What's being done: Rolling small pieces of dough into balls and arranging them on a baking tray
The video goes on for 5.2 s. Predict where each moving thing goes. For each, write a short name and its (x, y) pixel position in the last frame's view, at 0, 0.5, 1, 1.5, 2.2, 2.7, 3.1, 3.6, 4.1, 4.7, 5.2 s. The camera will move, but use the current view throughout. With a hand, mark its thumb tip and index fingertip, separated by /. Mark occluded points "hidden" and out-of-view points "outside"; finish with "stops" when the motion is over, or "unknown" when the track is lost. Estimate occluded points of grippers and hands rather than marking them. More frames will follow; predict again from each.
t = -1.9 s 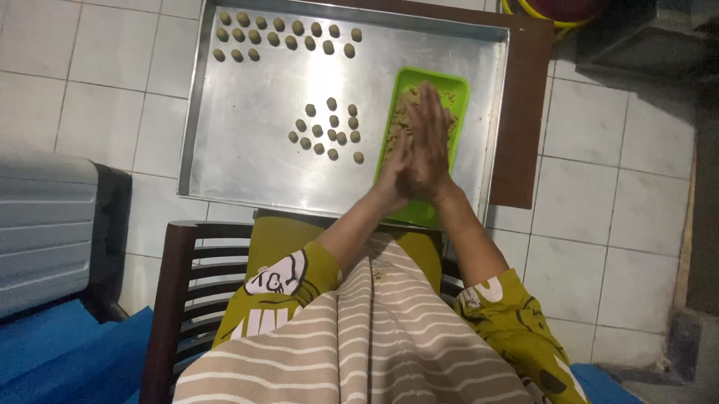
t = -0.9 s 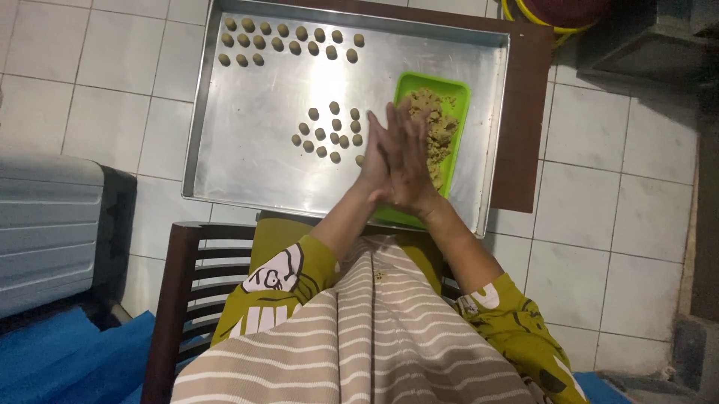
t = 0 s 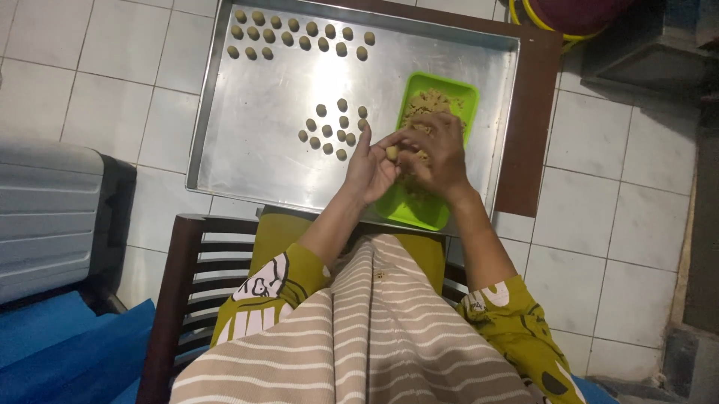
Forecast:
dough ball: (392, 153) (404, 147) (400, 149) (401, 148) (405, 150) (400, 143) (403, 137) (388, 112) (329, 88) (281, 62) (283, 62)
left hand: (364, 125)/(407, 128) (402, 143)/(407, 140) (396, 143)/(400, 140) (395, 144)/(400, 144) (402, 150)/(403, 146) (368, 139)/(367, 132) (303, 134)/(297, 128) (278, 107)/(276, 98) (276, 110)/(276, 104) (257, 118)/(257, 108) (262, 119)/(261, 107)
right hand: (397, 153)/(398, 135) (398, 154)/(406, 139) (392, 155)/(398, 140) (394, 152)/(398, 137) (393, 155)/(396, 138) (394, 146)/(397, 136) (397, 139)/(398, 125) (376, 110)/(383, 100) (323, 92)/(321, 77) (275, 61)/(275, 50) (300, 101)/(304, 95)

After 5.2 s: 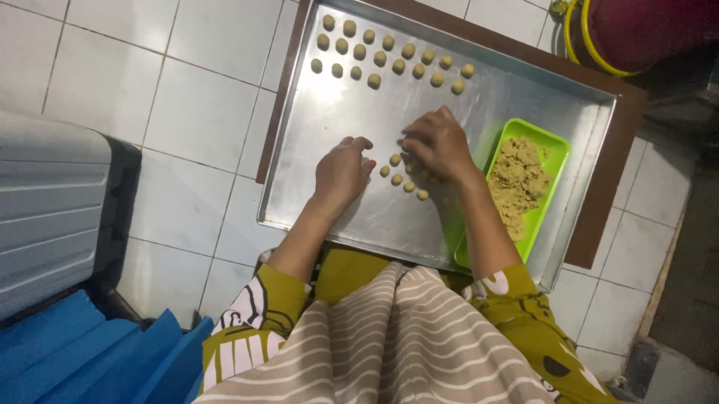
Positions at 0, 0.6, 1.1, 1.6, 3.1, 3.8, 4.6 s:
dough ball: hidden hidden hidden (425, 130) (420, 103) stops
dough ball: (384, 171) (384, 171) (384, 171) (386, 174) (421, 141) (430, 146) (470, 132)
left hand: (370, 165)/(367, 148) (370, 167)/(369, 151) (374, 169)/(373, 151) (389, 179)/(388, 160) (426, 147)/(427, 134) (436, 151)/(437, 138) (472, 139)/(478, 124)
right hand: (404, 141)/(407, 134) (396, 98)/(401, 84) (434, 120)/(432, 113) (427, 129)/(432, 122) (451, 109)/(450, 102) (453, 167)/(446, 158) (490, 86)/(496, 76)

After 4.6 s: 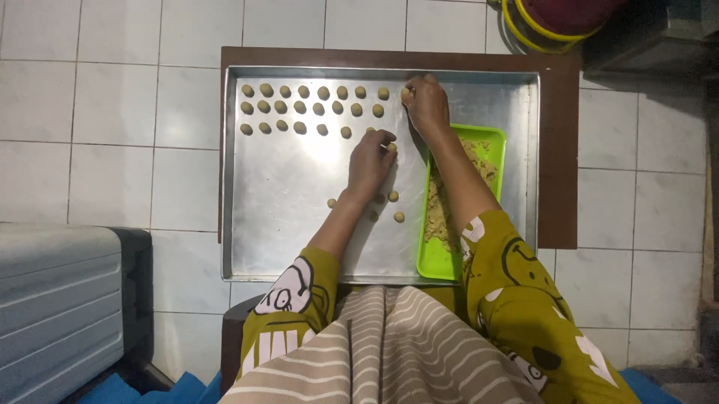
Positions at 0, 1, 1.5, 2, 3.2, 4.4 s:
dough ball: (391, 147) (397, 136) (400, 131) stops
dough ball: hidden hidden hidden (381, 203) (450, 96) (454, 96)
dough ball: hidden hidden (372, 198) (373, 199) (384, 183) (375, 182)
left hand: (394, 153)/(394, 138) (400, 134)/(399, 128) (364, 162)/(363, 150) (372, 203)/(372, 195) (385, 185)/(382, 182) (380, 187)/(371, 179)
right hand: (404, 99)/(408, 88) (435, 115)/(431, 104) (394, 205)/(393, 196) (384, 207)/(381, 200) (445, 100)/(446, 89) (392, 230)/(391, 229)

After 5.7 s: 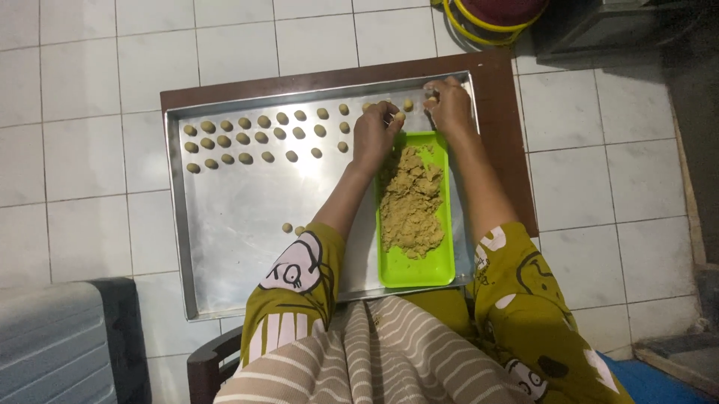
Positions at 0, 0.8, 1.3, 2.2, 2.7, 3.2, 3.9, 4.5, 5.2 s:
green plastic dough tray: (413, 209) (413, 209) (413, 209) (406, 206) (389, 220) stops
dough ball: (400, 116) (368, 117) (349, 118) (369, 138) (369, 138) (363, 136) hidden hidden hidden
left hand: (403, 121)/(398, 115) (410, 108)/(402, 93) (352, 124)/(352, 109) (353, 146)/(351, 127) (311, 166)/(310, 147) (310, 223)/(312, 206) (278, 236)/(277, 222) (252, 160)/(244, 148) (250, 152)/(248, 145)
right hand: (423, 104)/(424, 89) (450, 92)/(451, 86) (422, 108)/(430, 102) (452, 152)/(443, 136) (460, 203)/(457, 179) (362, 144)/(363, 129) (320, 152)/(324, 143) (291, 144)/(290, 134) (287, 131)/(282, 122)

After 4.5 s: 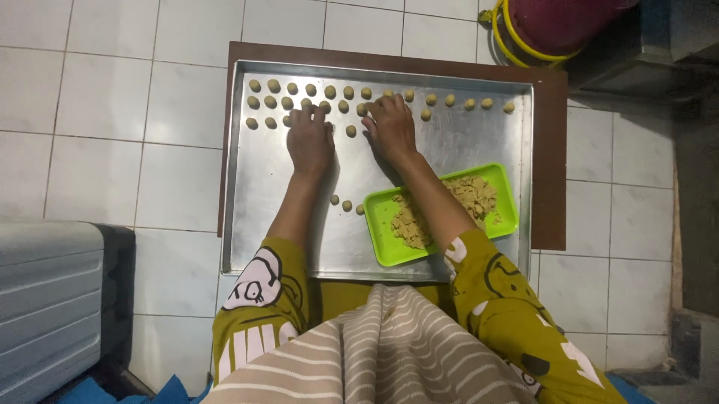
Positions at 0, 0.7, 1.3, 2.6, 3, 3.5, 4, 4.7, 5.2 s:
dough ball: (361, 209) (361, 209) (361, 209) (361, 209) (361, 209) (361, 209) hidden hidden (459, 116)
dough ball: (347, 205) (347, 205) (347, 205) (347, 205) (347, 205) hidden hidden (402, 166) (424, 146)
left hand: (326, 126)/(325, 112) (328, 117)/(330, 110) (339, 102)/(337, 94) (312, 88)/(310, 84) (354, 119)/(355, 105) (351, 188)/(354, 174) (367, 215)/(366, 208) (414, 176)/(411, 156) (435, 153)/(427, 140)
right hand: (365, 118)/(366, 108) (361, 105)/(359, 95) (468, 130)/(467, 125) (498, 192)/(496, 189) (463, 188)/(459, 186) (483, 203)/(481, 201) (503, 218)/(515, 192) (417, 170)/(422, 158) (456, 121)/(459, 110)

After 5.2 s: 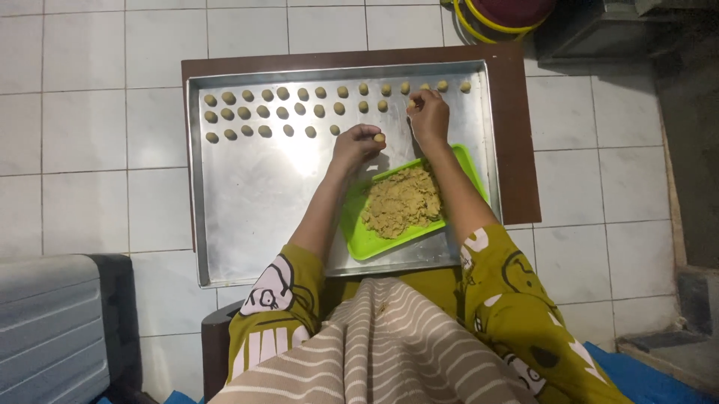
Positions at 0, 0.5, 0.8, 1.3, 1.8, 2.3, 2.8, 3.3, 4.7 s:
dough ball: (360, 128) (360, 128) (360, 128) (360, 128) (360, 128) (360, 128) (362, 128) (464, 107) (462, 102)
dough ball: (380, 138) (400, 125) (429, 106) (429, 106) (429, 106) (429, 106) (429, 106) (429, 106) hidden
dough ball: hidden hidden hidden (420, 120) (446, 107) (446, 107) (447, 108) (447, 108) hidden
left hand: (388, 143)/(380, 132) (402, 125)/(393, 120) (410, 131)/(401, 121) (418, 121)/(411, 113) (375, 144)/(372, 135) (307, 212)/(305, 209) (315, 215)/(313, 211) (315, 214)/(314, 210) (303, 220)/(304, 217)
right hand: (410, 109)/(411, 98) (408, 123)/(400, 107) (427, 111)/(429, 100) (419, 132)/(419, 115) (442, 108)/(444, 102) (441, 82)/(442, 79) (362, 132)/(361, 128) (461, 104)/(463, 98) (395, 89)/(393, 75)

